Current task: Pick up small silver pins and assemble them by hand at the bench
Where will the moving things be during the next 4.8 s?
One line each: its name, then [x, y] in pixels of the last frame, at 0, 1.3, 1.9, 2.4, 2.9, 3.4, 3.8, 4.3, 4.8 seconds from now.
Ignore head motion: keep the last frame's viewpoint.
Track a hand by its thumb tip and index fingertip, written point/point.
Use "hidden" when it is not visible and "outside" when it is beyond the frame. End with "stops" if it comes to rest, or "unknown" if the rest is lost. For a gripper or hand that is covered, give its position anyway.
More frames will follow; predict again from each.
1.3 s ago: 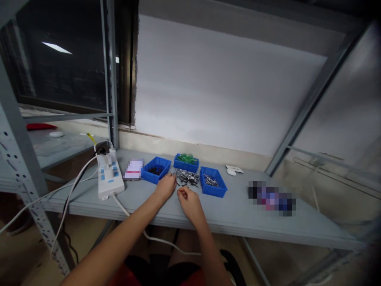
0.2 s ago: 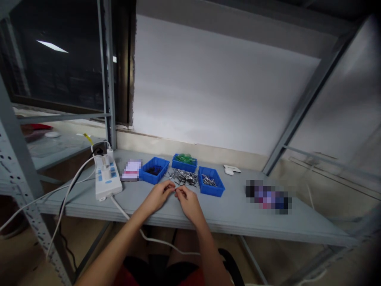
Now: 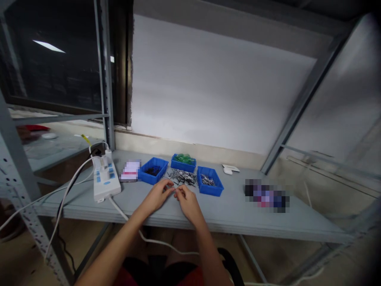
left hand: [174, 188]/[175, 187] [172, 189]/[174, 191] [171, 187]/[174, 187] [171, 187]/[173, 187] [173, 191]/[175, 191] [174, 196]/[176, 195] [174, 195]/[176, 196] [173, 189]/[175, 189] [172, 186]/[174, 186]

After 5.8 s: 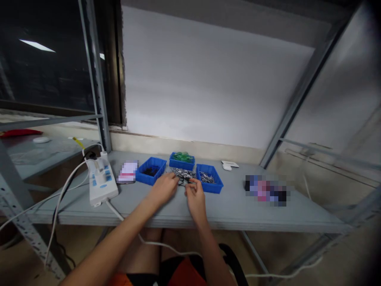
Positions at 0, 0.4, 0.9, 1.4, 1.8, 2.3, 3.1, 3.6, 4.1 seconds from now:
left hand: [173, 180]/[176, 180] [177, 181]/[179, 183] [170, 185]/[169, 181] [170, 188]/[171, 186] [172, 190]/[173, 193] [171, 189]/[171, 187] [170, 189]/[168, 190] [173, 193]/[174, 194] [174, 197]/[175, 196]
right hand: [186, 185]/[188, 180] [184, 186]/[183, 185] [170, 193]/[169, 192] [174, 190]/[171, 193] [176, 189]/[173, 191] [172, 193]/[168, 198] [172, 193]/[168, 195] [174, 190]/[171, 194] [174, 193]/[169, 193]

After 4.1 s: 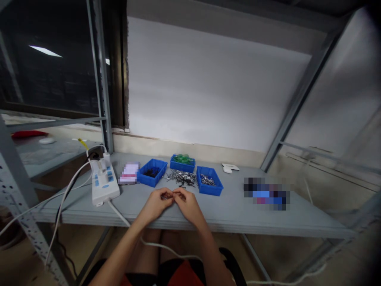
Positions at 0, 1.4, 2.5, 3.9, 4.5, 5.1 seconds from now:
small silver pin: [173, 194] [171, 191] [170, 185] hidden hidden hidden
left hand: [175, 199]/[175, 198] [170, 191]/[172, 189] [167, 185]/[167, 184] [174, 193]/[177, 194] stops
right hand: [175, 195]/[170, 195] [173, 195]/[170, 197] [179, 192]/[175, 187] [178, 191]/[175, 191] [179, 189]/[176, 191] [175, 191]/[173, 193]

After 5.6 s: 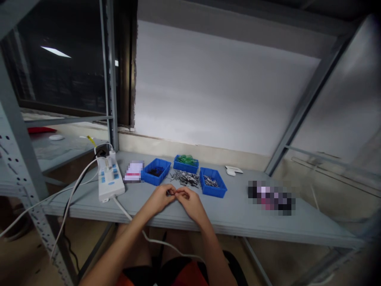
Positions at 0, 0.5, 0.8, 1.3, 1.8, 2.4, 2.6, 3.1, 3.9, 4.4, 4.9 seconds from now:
left hand: [177, 196]/[177, 196] [178, 196]/[178, 197] [177, 193]/[178, 192] [177, 189]/[179, 190] [177, 192]/[178, 192] [178, 196]/[179, 196] [177, 197]/[178, 199] [172, 186]/[174, 185] [185, 183]/[186, 185] [180, 192]/[181, 195] [177, 193]/[177, 194]
right hand: [177, 194]/[175, 193] [179, 194]/[176, 190] [182, 190]/[180, 190] [178, 194]/[175, 195] [181, 190]/[178, 191] [180, 193]/[177, 192] [179, 195]/[177, 191] [184, 189]/[182, 190] [197, 184]/[198, 182] [197, 187]/[196, 185] [180, 193]/[177, 195]

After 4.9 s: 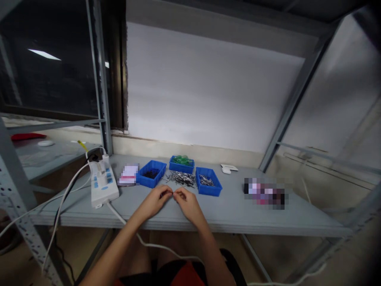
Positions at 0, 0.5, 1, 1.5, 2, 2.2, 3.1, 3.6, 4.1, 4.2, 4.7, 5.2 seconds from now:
small silver pin: [173, 192] [172, 192] [173, 191] [173, 193] [174, 193] [172, 193] [173, 193] [173, 193] [175, 193] [173, 191] [169, 181] hidden
left hand: [172, 194]/[173, 195] [173, 194]/[174, 198] [171, 195]/[172, 198] [171, 196]/[172, 198] [173, 194]/[175, 194] [171, 193]/[173, 193] [171, 192]/[173, 190] [172, 193]/[173, 194] [172, 194]/[173, 195] [171, 191]/[173, 191] [166, 183]/[168, 182] [185, 183]/[186, 184]
right hand: [176, 194]/[173, 196] [176, 195]/[171, 195] [179, 190]/[176, 187] [178, 191]/[175, 190] [173, 197]/[170, 198] [175, 196]/[172, 197] [175, 195]/[172, 196] [174, 196]/[172, 197] [177, 193]/[176, 193] [176, 194]/[174, 194] [175, 196]/[172, 191] [172, 200]/[169, 196]

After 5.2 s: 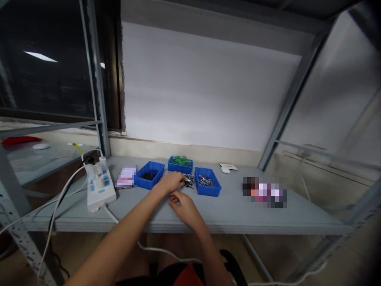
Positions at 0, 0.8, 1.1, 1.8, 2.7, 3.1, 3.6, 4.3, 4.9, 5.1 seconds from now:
small silver pin: hidden hidden [176, 185] [172, 192] [170, 195] [172, 196] [173, 191] [173, 194] [172, 192] [173, 195]
left hand: [183, 184]/[184, 184] [186, 179]/[187, 178] [174, 186]/[176, 188] [172, 194]/[173, 196] [170, 201]/[172, 200] [173, 198]/[174, 199] [170, 193]/[172, 194] [172, 195]/[174, 194] [169, 192]/[171, 192] [172, 196]/[175, 196]
right hand: [170, 202]/[167, 198] [172, 198]/[169, 198] [178, 191]/[178, 189] [174, 195]/[172, 196] [171, 197]/[169, 197] [174, 195]/[169, 196] [175, 193]/[173, 193] [173, 197]/[170, 196] [175, 194]/[173, 195] [172, 198]/[170, 201]

